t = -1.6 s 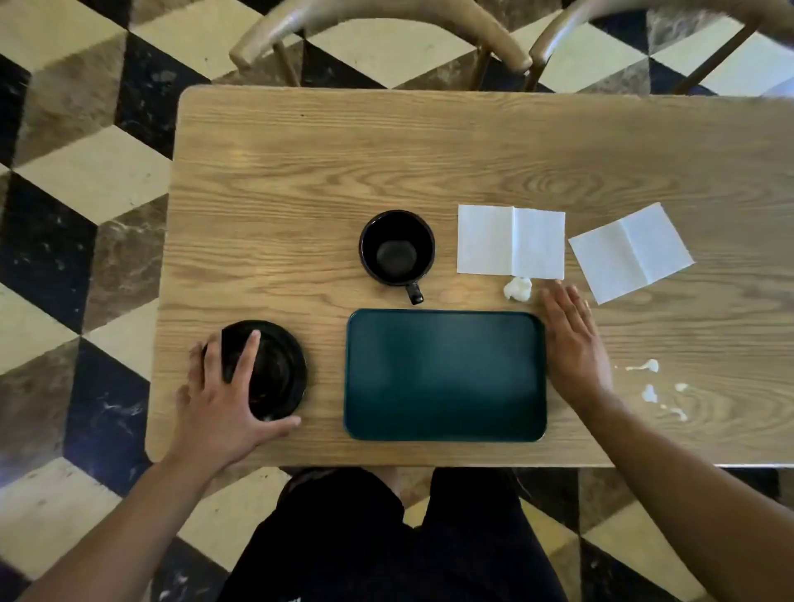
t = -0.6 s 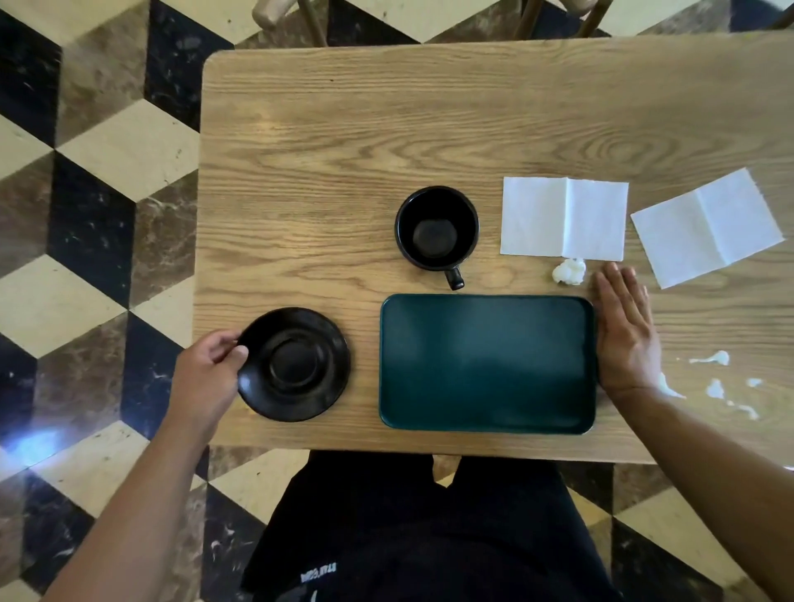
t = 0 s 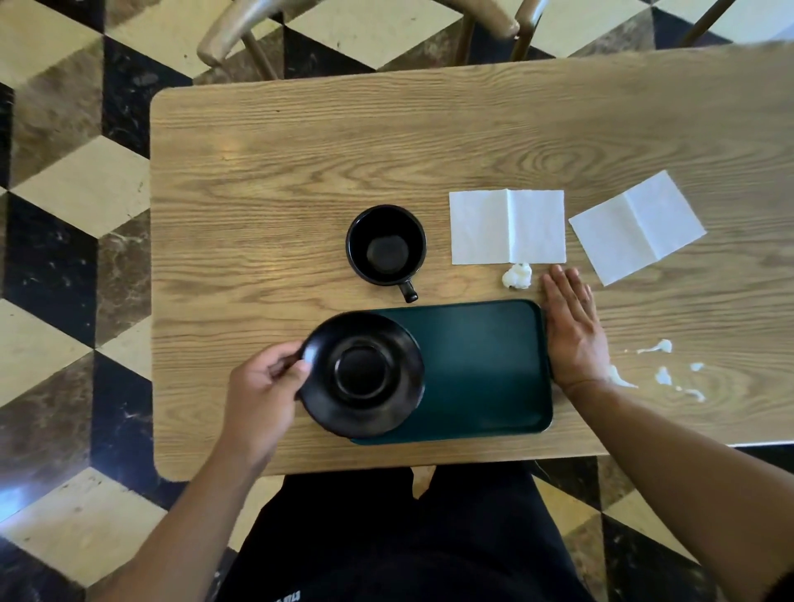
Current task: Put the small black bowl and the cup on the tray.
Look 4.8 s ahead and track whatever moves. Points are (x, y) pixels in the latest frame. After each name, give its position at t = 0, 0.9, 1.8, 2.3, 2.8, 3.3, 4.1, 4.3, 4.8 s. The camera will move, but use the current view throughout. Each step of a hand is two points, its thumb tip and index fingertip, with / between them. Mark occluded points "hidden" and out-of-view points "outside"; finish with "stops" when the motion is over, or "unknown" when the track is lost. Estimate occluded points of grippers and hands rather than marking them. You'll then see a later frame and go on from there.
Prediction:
small black bowl: (361, 374) (391, 380) (392, 382) (387, 391) stops
black cup: (386, 246) (386, 246) (386, 246) (386, 246) (386, 246) (386, 246) (443, 277) (460, 316) (466, 329)
left hand: (303, 364)/(306, 347) (339, 369)/(340, 350) (342, 375)/(341, 352) (300, 343)/(290, 327) (306, 316)/(279, 288) stops
right hand: (552, 306)/(552, 278) (551, 305)/(552, 277) (552, 305)/(553, 278) (553, 310)/(550, 276) (489, 265)/(494, 250) (371, 291)/(414, 201) (422, 332)/(459, 237) (436, 370)/(475, 276) (440, 378)/(481, 287)

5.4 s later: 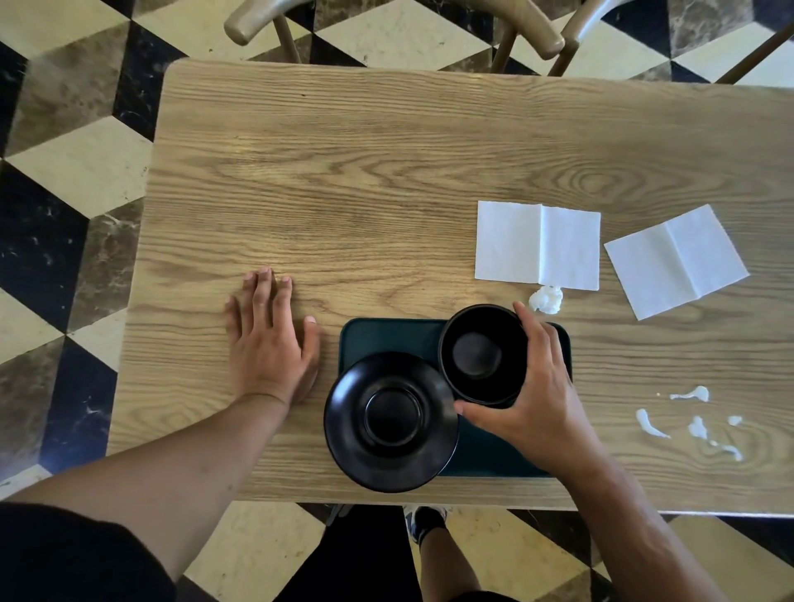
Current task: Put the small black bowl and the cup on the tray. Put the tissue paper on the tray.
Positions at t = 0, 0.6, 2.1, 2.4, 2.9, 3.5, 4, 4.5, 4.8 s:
white tissue sheet: (538, 245) (538, 245) (554, 233) (635, 241) (594, 538) (554, 473) (565, 460) (582, 451) (582, 451)
right hand: (453, 406)/(512, 299) (566, 308)/(557, 297) (574, 240)/(572, 240) (625, 276)/(635, 274) (568, 484)/(577, 481) (529, 410)/(525, 414) (531, 398)/(528, 399) (601, 327)/(596, 322) (676, 271)/(687, 259)

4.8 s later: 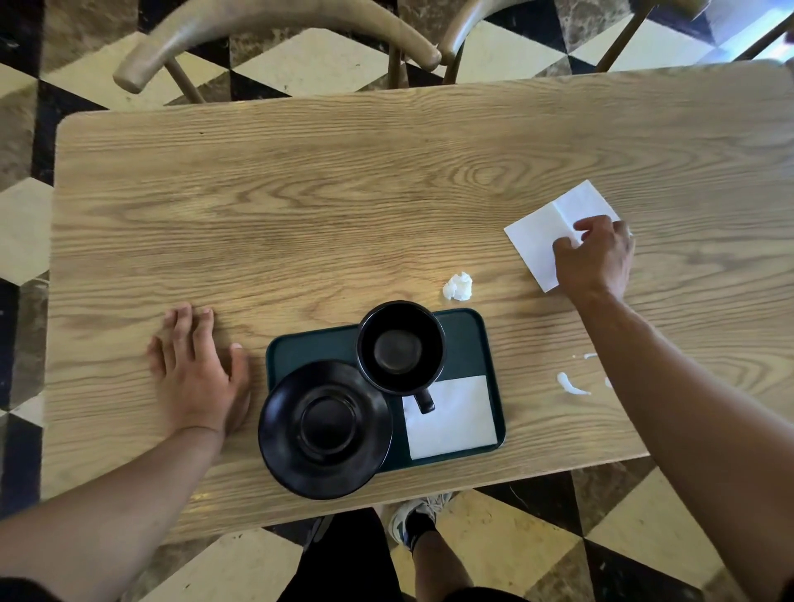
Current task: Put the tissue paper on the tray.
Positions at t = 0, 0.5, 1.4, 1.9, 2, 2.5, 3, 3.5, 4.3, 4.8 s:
white tissue sheet: (558, 230) (548, 235) (459, 474) (446, 439) (445, 432) (443, 423) (444, 419) (445, 421) (454, 416) (454, 416)
crumpled tissue ball: (458, 287) (458, 287) (458, 287) (458, 287) (458, 287) (458, 287) (458, 287) (458, 287) (456, 286) (458, 357)
left hand: (231, 345)/(199, 314) (233, 346)/(201, 314) (233, 346)/(201, 313) (232, 345)/(201, 312) (232, 345)/(201, 312) (232, 345)/(200, 312) (232, 345)/(200, 314) (233, 346)/(201, 314) (268, 293)/(254, 256) (267, 294)/(253, 256)
right hand: (569, 242)/(578, 231) (569, 235)/(566, 235) (460, 441)/(451, 444) (447, 402)/(447, 398) (450, 396)/(449, 392) (445, 389)/(443, 382) (453, 386)/(450, 375) (459, 381)/(453, 372) (453, 283)/(460, 278) (463, 364)/(461, 352)

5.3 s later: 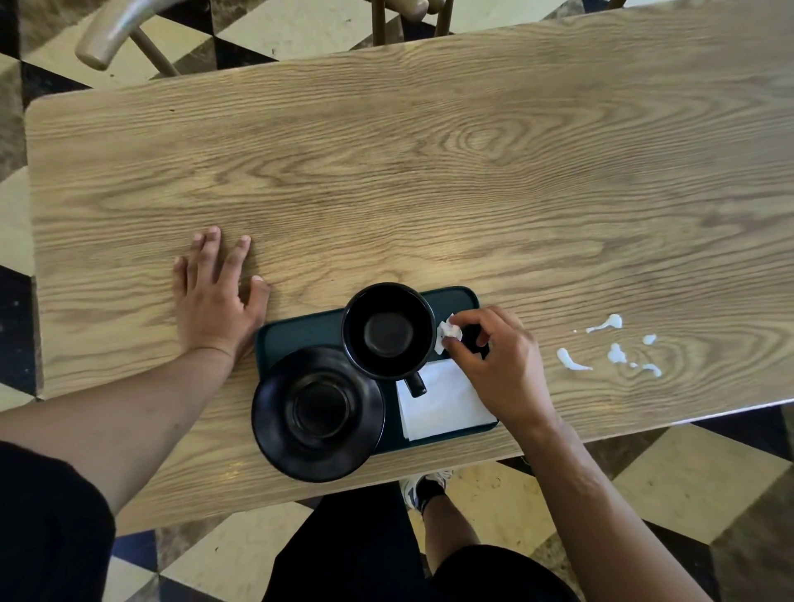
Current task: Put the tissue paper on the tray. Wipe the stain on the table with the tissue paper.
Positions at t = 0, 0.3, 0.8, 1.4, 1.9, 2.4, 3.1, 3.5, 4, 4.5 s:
white tissue sheet: (445, 398) (445, 398) (446, 398) (459, 408) (575, 350) (725, 321) (716, 283) (661, 333) (667, 340) (608, 295)
left hand: (253, 279)/(237, 240) (253, 278)/(237, 240) (255, 278)/(238, 240) (257, 279)/(239, 240) (301, 211)/(288, 204) (556, 262)/(579, 218) (561, 256)/(586, 223) stops
right hand: (449, 342)/(454, 323) (475, 348)/(480, 323) (473, 364)/(466, 351) (501, 387)/(500, 384) (592, 339)/(584, 328) (740, 331)/(753, 321) (704, 295)/(706, 291) (667, 349)/(661, 341) (666, 340)/(664, 325) (613, 309)/(602, 303)

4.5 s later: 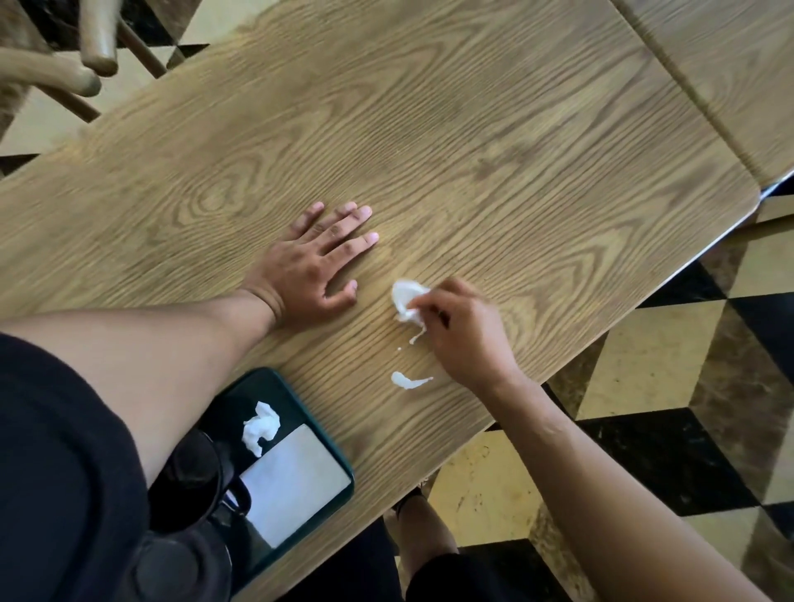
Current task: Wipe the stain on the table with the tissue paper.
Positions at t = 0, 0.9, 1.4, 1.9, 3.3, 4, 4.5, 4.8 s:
white tissue sheet: (409, 300) (496, 300) (470, 275) (406, 284) (423, 317) (444, 358) (444, 348) (421, 400)
right hand: (425, 309)/(413, 308) (500, 301)/(493, 291) (477, 286)/(472, 277) (421, 287)/(411, 284) (435, 325)/(435, 329) (456, 346)/(450, 354) (459, 348)/(457, 347) (437, 413)/(436, 419)

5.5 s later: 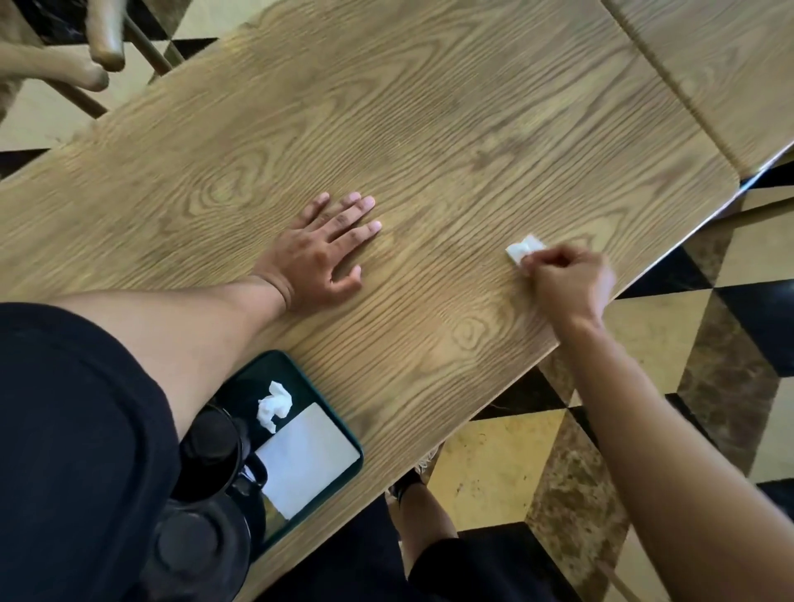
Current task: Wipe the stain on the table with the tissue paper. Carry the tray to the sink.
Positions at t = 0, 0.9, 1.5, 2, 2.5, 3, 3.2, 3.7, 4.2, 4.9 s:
white tissue sheet: (525, 251) (516, 232) (368, 387) (287, 332) (253, 389) (260, 381) stops
left hand: (359, 261)/(373, 216) (359, 263)/(373, 218) (353, 261)/(367, 220) (228, 282)/(234, 241) (198, 272)/(198, 246) (113, 367)/(121, 323) (24, 507)/(16, 464) outside outside outside
right hand: (526, 267)/(524, 267) (533, 239)/(532, 235) (392, 399)/(381, 389) (309, 340)/(294, 331) (273, 381)/(256, 382) (343, 393)/(333, 372) (389, 413)/(378, 380) (392, 522)/(379, 499) (393, 546)/(399, 536) (381, 492)/(387, 515)

